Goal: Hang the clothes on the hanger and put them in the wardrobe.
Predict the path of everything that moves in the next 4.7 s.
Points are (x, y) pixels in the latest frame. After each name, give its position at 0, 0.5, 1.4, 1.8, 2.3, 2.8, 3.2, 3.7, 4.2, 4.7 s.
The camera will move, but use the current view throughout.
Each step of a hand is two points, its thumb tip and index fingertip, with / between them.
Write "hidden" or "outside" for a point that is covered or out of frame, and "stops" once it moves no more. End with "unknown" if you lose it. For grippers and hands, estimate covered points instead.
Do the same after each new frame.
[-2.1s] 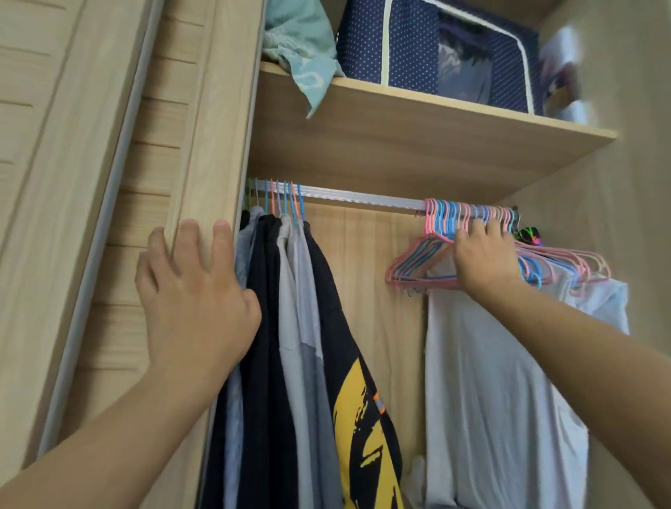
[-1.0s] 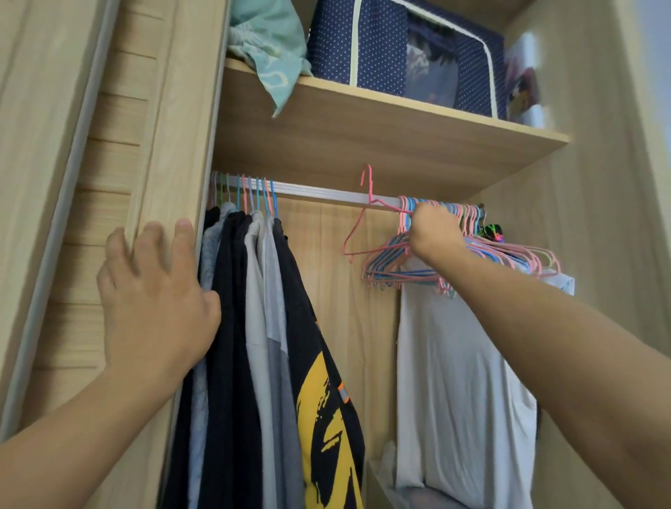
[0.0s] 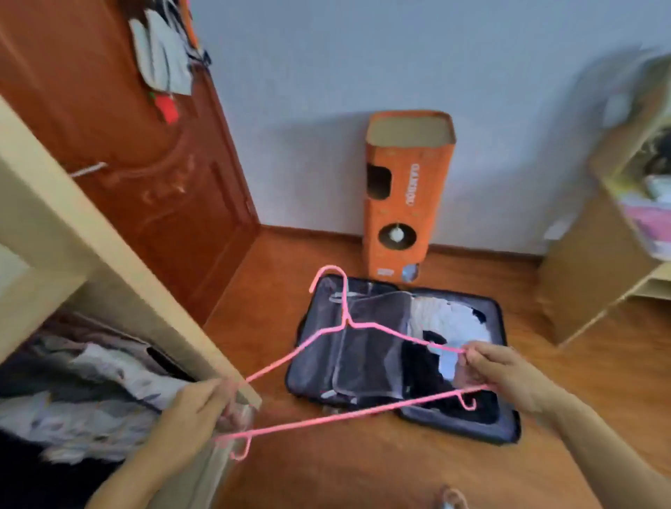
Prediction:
bright pink hanger: (349, 346) (553, 403) (563, 369) (578, 292) (575, 56) outside outside outside outside (653, 168)
black T-shirt with yellow PROHIBIT print: (421, 369) (421, 369) (468, 313) (486, 220) (542, 204) (585, 173) (555, 153) (612, 216) (586, 225) (568, 252)
left hand: (238, 375)/(227, 419) (465, 382)/(462, 386) (451, 297)/(452, 297) (470, 208)/(489, 204) (567, 87)/(559, 88) (523, 201)/(523, 200) (516, 64)/(511, 71) (665, 100)/(666, 98) (590, 105)/(623, 96) (549, 148)/(583, 131)
right hand: (460, 354)/(467, 376) (557, 380)/(555, 396) (578, 366)/(565, 365) (570, 291)/(563, 287) (550, 111)/(543, 111) (661, 50)/(629, 51) outside (641, 76)/(622, 87) (596, 92)/(616, 102) (572, 143)/(558, 160)

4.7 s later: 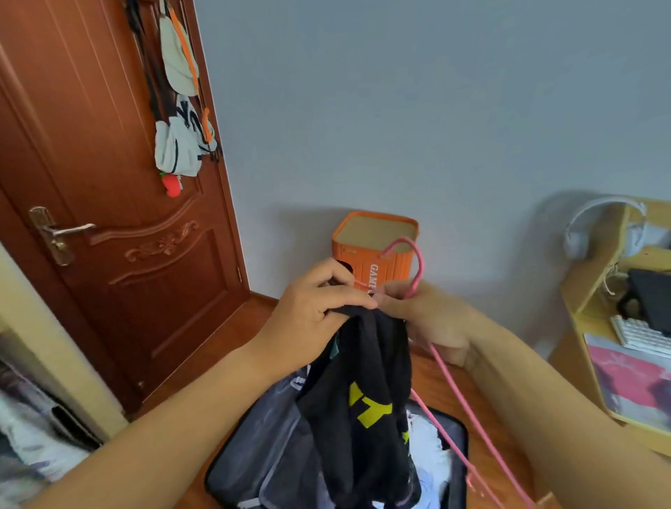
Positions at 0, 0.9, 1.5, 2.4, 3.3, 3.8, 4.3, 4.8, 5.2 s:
bright pink hanger: (419, 341) (531, 363) (525, 371) (506, 316) (344, 282) (313, 220) (276, 221) (153, 239) (107, 231)
black T-shirt with yellow PROHIBIT print: (362, 409) (375, 405) (362, 393) (389, 370) (328, 372) (329, 375) (261, 355) (216, 378) (164, 401)
left hand: (347, 299)/(369, 292) (295, 303)/(316, 315) (315, 317)/(347, 272) (436, 270)/(433, 257) (303, 260)/(293, 252) (268, 219)/(269, 219) (58, 237)/(63, 249) (131, 239)/(134, 239) (68, 226)/(83, 222)
right hand: (366, 299)/(363, 310) (497, 310)/(490, 326) (492, 333)/(488, 307) (461, 273)/(460, 292) (519, 347)/(496, 344) (395, 260)/(406, 269) (354, 231)/(358, 241) (355, 276)/(343, 268) (289, 261)/(280, 260)

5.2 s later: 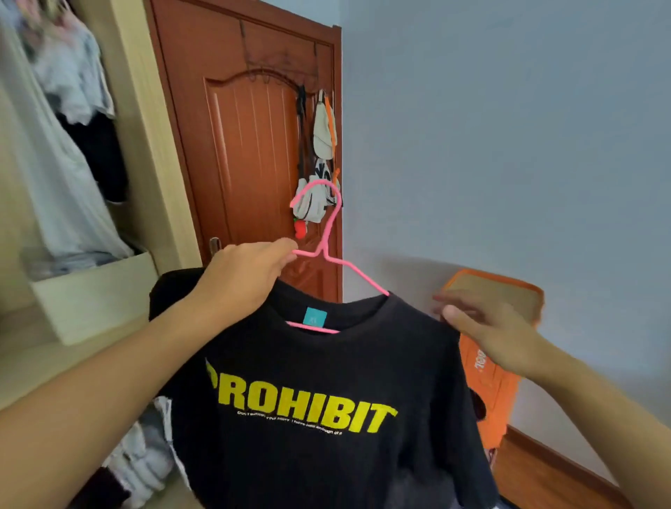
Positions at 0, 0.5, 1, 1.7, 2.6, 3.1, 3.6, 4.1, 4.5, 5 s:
bright pink hanger: (322, 264) (152, 165) outside outside outside outside outside outside hidden hidden
black T-shirt with yellow PROHIBIT print: (320, 409) (210, 347) outside outside outside outside outside outside outside hidden
light pink hanger: hidden hidden hidden hidden outside outside outside outside (142, 341) outside
left hand: (292, 257)/(294, 255) (112, 159)/(105, 182) outside unknown
right hand: (442, 308)/(429, 305) (266, 283)/(214, 237) outside outside outside outside outside outside (236, 360)/(229, 375) outside

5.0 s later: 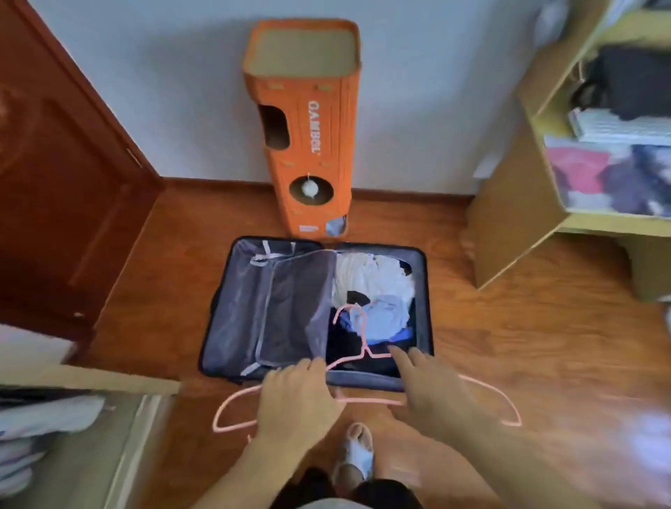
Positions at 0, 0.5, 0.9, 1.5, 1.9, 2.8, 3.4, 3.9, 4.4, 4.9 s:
light pink hanger: (365, 373) (420, 346) (437, 326) (446, 340) (444, 317) (441, 145) outside outside outside (502, 105)
black T-shirt with grey CHILAXY print: (351, 346) (351, 346) (351, 346) (362, 332) (368, 297) (420, 238) (473, 166) (496, 177) (439, 164) (374, 249)
left hand: (336, 406)/(320, 398) (372, 371)/(377, 335) (365, 354)/(350, 355) (337, 333)/(339, 336) (346, 297)/(351, 303) (443, 145)/(454, 140) (459, 216)/(456, 154) (341, 91)/(343, 116) (353, 144)/(366, 151) (465, 32)/(441, 30)
right hand: (383, 404)/(387, 345) (416, 365)/(436, 337) (437, 339)/(445, 341) (448, 331)/(461, 337) (457, 321)/(448, 310) (433, 122)/(420, 88) outside outside outside (469, 26)/(441, 45)

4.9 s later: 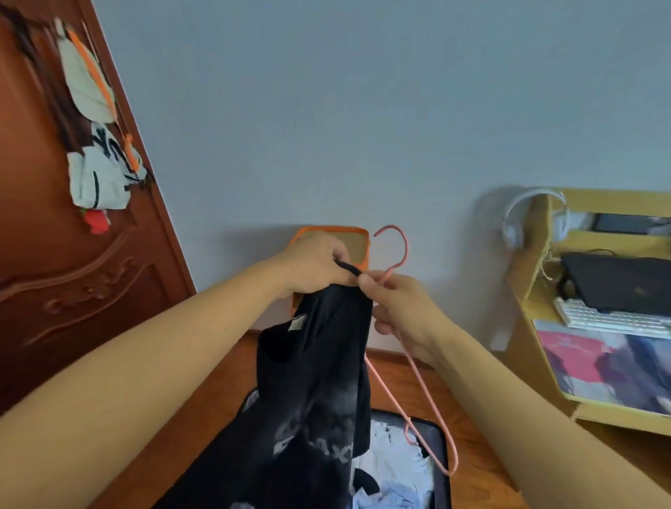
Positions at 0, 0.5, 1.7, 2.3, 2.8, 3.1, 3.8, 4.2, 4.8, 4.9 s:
light pink hanger: (386, 320) (428, 287) (377, 328) (428, 263) (321, 227) (287, 273) (385, 196) (360, 240) (139, 266) (33, 267)
black T-shirt with grey CHILAXY print: (304, 409) (358, 379) (310, 367) (368, 360) (297, 351) (313, 373) (357, 352) (347, 380) (207, 443) (125, 463)
left hand: (362, 281)/(348, 280) (293, 332)/(303, 349) (341, 259)/(329, 281) (401, 240)/(374, 251) (298, 205)/(290, 213) (253, 250)/(239, 262) (234, 241)/(208, 200) (204, 229)/(218, 229) (68, 280)/(93, 270) outside
right hand: (361, 281)/(349, 286) (397, 249)/(397, 261) (368, 299)/(373, 325) (461, 248)/(463, 248) (455, 353)/(426, 336) (475, 297)/(442, 297) (455, 222)/(462, 238) (434, 250)/(448, 267) (285, 264)/(278, 254) (226, 280)/(227, 289)

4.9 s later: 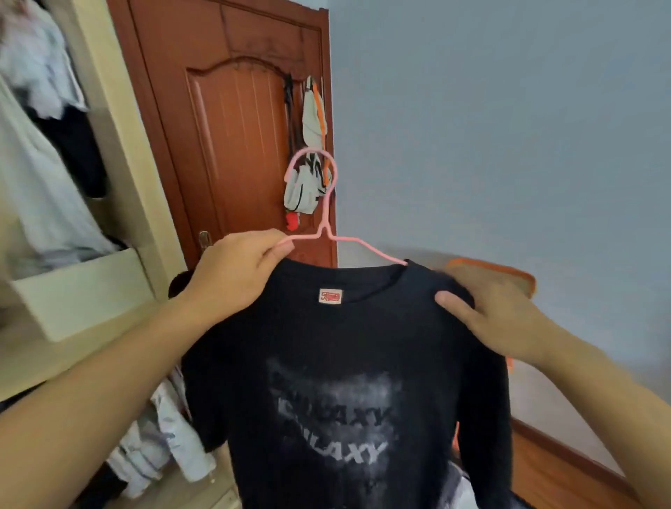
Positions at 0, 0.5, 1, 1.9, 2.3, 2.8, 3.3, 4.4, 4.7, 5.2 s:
light pink hanger: (325, 245) outside outside outside outside outside outside hidden hidden hidden
black T-shirt with grey CHILAXY print: (341, 394) (28, 296) outside outside outside outside outside hidden hidden hidden
left hand: (289, 241)/(294, 249) outside outside outside outside outside outside outside outside outside
right hand: (442, 284)/(436, 292) outside outside outside outside outside outside outside outside outside

